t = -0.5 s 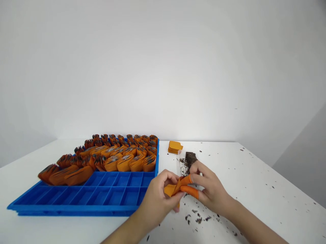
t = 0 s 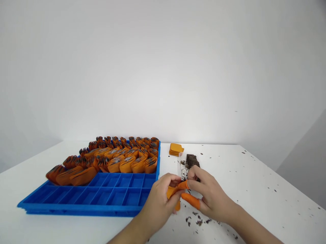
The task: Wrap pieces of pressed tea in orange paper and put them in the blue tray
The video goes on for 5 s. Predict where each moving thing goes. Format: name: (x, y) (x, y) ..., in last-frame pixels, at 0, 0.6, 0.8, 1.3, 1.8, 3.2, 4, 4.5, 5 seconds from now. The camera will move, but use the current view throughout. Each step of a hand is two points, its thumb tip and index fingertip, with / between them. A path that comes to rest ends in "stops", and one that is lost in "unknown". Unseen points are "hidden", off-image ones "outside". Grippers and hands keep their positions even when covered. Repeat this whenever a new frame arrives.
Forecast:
orange paper wrapper: (175, 190) (140, 174) (102, 175) (72, 181) (72, 179) hidden hidden hidden hidden
orange paper wrapper: (177, 205) (177, 205) (177, 205) (177, 205) (177, 205) (176, 198) (178, 179) (179, 195) (178, 190)
left hand: (182, 191)/(183, 182) (140, 175)/(142, 175) (107, 174)/(111, 172) (77, 180)/(82, 177) (80, 177)/(84, 174) (175, 210)/(172, 201) (172, 178)/(175, 187) (180, 198)/(189, 197) (174, 190)/(173, 195)
right hand: (184, 191)/(186, 191) (193, 179)/(192, 166) (192, 183)/(190, 168) (190, 184)/(188, 171) (189, 188)/(191, 185) (191, 182)/(193, 186) (183, 193)/(189, 184) (188, 191)/(191, 194) (189, 181)/(191, 178)

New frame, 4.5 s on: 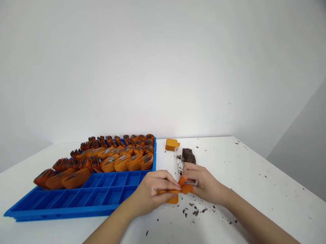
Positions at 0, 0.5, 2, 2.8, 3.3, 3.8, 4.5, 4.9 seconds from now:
orange paper wrapper: (173, 190) (173, 185) (171, 181) (170, 179) (170, 180) (171, 178) (170, 181) (171, 182)
left hand: (175, 191)/(184, 190) (169, 185)/(169, 190) (179, 187)/(170, 181) (178, 186)/(175, 181) (178, 185)/(179, 180) (176, 184)/(179, 179) (175, 183)/(174, 185) (179, 188)/(178, 183)
right hand: (184, 184)/(186, 187) (185, 174)/(187, 171) (183, 172)/(188, 179) (183, 174)/(182, 167) (182, 179)/(180, 174) (183, 179)/(185, 180) (180, 185)/(181, 181) (183, 178)/(184, 184)

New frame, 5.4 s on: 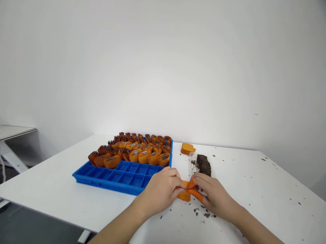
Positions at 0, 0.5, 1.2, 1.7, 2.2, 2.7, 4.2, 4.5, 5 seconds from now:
orange paper wrapper: (184, 188) (112, 158) (107, 162) (107, 160) (106, 160) hidden hidden hidden hidden
orange paper wrapper: (184, 196) (184, 196) (184, 196) (184, 196) (184, 196) (183, 191) (194, 185) (195, 190) (190, 188)
left hand: (183, 188)/(184, 190) (116, 156)/(116, 157) (111, 162)/(111, 164) (107, 163)/(106, 169) (108, 161)/(109, 161) (176, 199)/(180, 190) (190, 191)/(198, 190) (189, 195)/(196, 196) (185, 188)/(183, 194)
right hand: (191, 187)/(194, 191) (197, 187)/(193, 182) (195, 191)/(193, 189) (195, 192)/(193, 190) (194, 192)/(193, 190) (197, 181)/(200, 186) (193, 190)/(200, 195) (194, 197)/(196, 187) (200, 177)/(200, 174)

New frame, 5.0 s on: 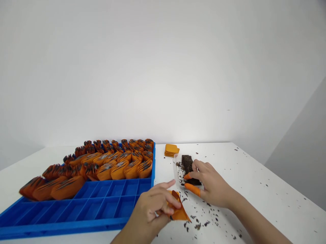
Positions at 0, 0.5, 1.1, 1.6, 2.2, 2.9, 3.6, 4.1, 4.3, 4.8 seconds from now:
orange paper wrapper: (178, 209) (174, 202) (175, 206) (172, 206) (172, 201) (172, 203) (171, 199) (170, 203) (171, 200) (171, 207)
piece of pressed tea: hidden (189, 180) (182, 194) (181, 196) (179, 191) (180, 194) hidden hidden hidden hidden
left hand: (173, 208)/(170, 219) (175, 207)/(167, 210) (183, 216)/(178, 202) (182, 216)/(180, 201) (179, 208)/(177, 207) (178, 212)/(181, 202) (177, 202)/(179, 198) (174, 204)/(178, 200) (176, 201)/(179, 199) (178, 204)/(177, 192)
right hand: (187, 185)/(187, 181) (187, 178)/(193, 182) (188, 190)/(189, 196) (186, 190)/(189, 197) (185, 196)/(182, 182) (180, 206)/(180, 194) (182, 201)/(182, 196) (181, 204)/(182, 205) (182, 206)/(184, 189) (183, 196)/(184, 197)

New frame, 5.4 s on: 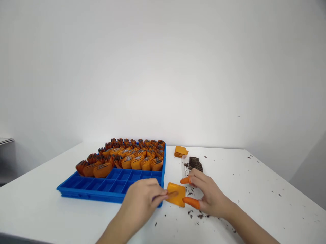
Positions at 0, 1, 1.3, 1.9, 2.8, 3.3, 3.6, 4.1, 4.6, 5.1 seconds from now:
orange paper wrapper: (171, 195) (79, 169) (85, 168) (88, 169) (86, 169) (88, 170) (90, 167) (90, 168) hidden hidden
left hand: (167, 193)/(166, 197) (78, 167)/(79, 169) (82, 165)/(82, 168) (91, 167)/(91, 171) (86, 172)/(91, 173) (89, 172)/(93, 166) (92, 169)/(96, 165) (92, 168)/(95, 164) (163, 191)/(164, 189) (182, 204)/(178, 198)
right hand: (184, 198)/(184, 185) (193, 182)/(190, 185) (193, 183)/(188, 184) (192, 185)/(187, 186) (190, 186)/(188, 189) (189, 188)/(190, 191) (189, 187)/(188, 189) (190, 185)/(191, 190) (197, 187)/(196, 191) (198, 180)/(194, 182)

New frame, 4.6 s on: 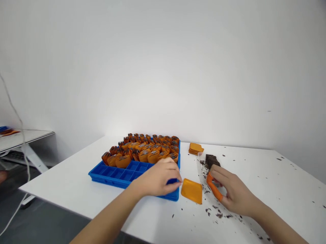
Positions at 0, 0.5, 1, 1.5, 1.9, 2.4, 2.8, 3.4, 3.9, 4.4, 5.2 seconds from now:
orange paper wrapper: (192, 190) (197, 188) (195, 187) (198, 176) (202, 181) (207, 186) (205, 189) (201, 179) stops
piece of pressed tea: hidden hidden hidden hidden hidden hidden hidden (219, 174) (216, 168) (208, 170) (207, 171)
left hand: (181, 185)/(182, 183) (199, 200)/(194, 194) (198, 196)/(197, 199) (199, 174)/(202, 182) (206, 181)/(207, 183) (209, 193)/(208, 191) (207, 191)/(202, 193) (208, 185)/(201, 179) (208, 183)/(202, 180) (209, 184)/(202, 179) (207, 181)/(199, 177)
right hand: (216, 185)/(216, 189) (218, 178)/(213, 180) (213, 180)/(211, 179) (209, 184)/(210, 174) (209, 182)/(217, 187) (216, 183)/(219, 177) (219, 174)/(222, 174) (219, 171)/(223, 176) (221, 164)/(236, 178) (215, 167)/(234, 183) (216, 170)/(223, 180)

